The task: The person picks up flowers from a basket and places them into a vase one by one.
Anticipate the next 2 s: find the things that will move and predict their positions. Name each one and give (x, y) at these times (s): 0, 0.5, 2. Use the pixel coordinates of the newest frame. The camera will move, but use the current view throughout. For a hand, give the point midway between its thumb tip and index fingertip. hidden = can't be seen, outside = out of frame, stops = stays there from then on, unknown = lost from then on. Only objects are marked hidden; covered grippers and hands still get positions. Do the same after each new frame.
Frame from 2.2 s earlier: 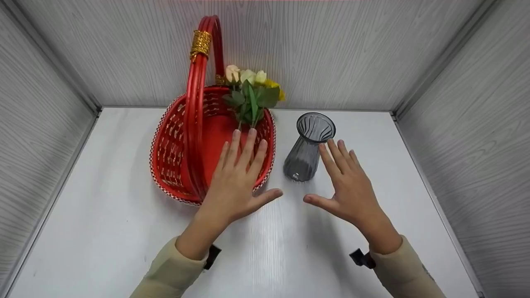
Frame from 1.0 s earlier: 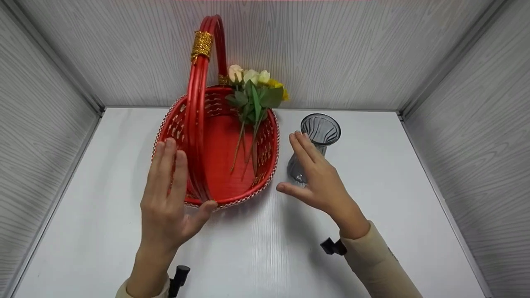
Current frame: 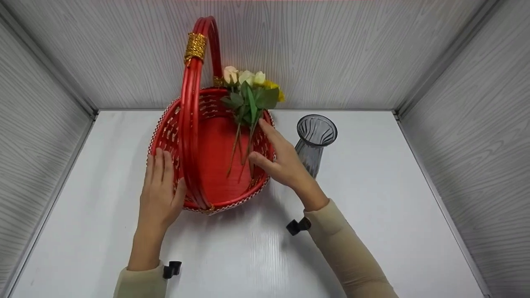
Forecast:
right hand: (251, 133) (248, 123) (241, 120)

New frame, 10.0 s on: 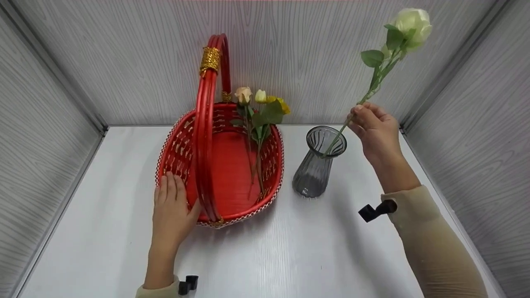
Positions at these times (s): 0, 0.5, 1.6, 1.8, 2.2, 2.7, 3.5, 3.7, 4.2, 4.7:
white rose: (412, 27) (439, 26) (398, 23) (383, 26) (358, 36) (362, 47) (344, 103) stops
right hand: (353, 103) (360, 103) (342, 110) (337, 113) (327, 121) (328, 126) (329, 127) (327, 130) (308, 136) (279, 139)

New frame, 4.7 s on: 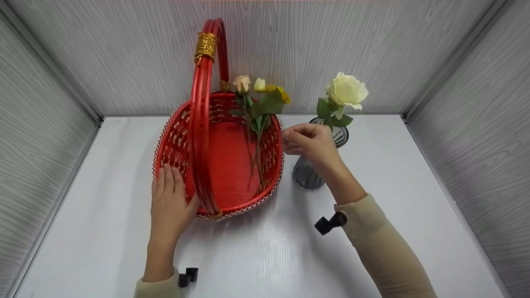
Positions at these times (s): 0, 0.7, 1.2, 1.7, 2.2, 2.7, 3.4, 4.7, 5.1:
yellow sunflower: (280, 93) (280, 93) (280, 93) (280, 93) (280, 93) (280, 93) (283, 99) (284, 105) (282, 101)
right hand: (279, 131) (259, 137) (253, 131) (256, 130) (260, 126) (258, 131) (253, 129) (249, 132) (248, 130)

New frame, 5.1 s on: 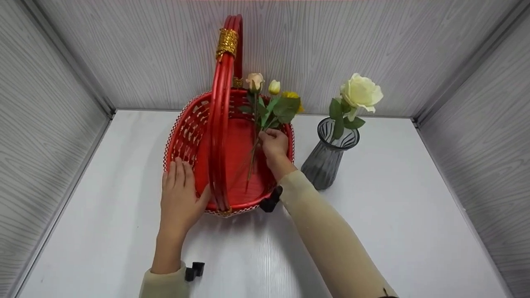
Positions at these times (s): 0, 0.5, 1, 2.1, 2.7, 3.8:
yellow sunflower: (294, 100) (295, 88) (293, 86) (293, 79) (296, 75) (317, 67)
right hand: (259, 128) (260, 123) (262, 120) (263, 124) (267, 125) (281, 126)

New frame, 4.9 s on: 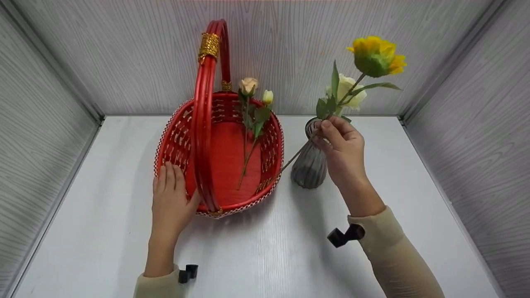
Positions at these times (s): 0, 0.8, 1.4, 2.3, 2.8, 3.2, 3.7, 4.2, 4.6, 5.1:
yellow sunflower: (377, 58) (443, 71) (479, 84) (444, 77) (419, 79) (414, 84) (405, 85) (385, 105) stops
right hand: (320, 119) (364, 114) (387, 108) (365, 114) (351, 119) (348, 121) (345, 124) (343, 130) (338, 134) (309, 143)

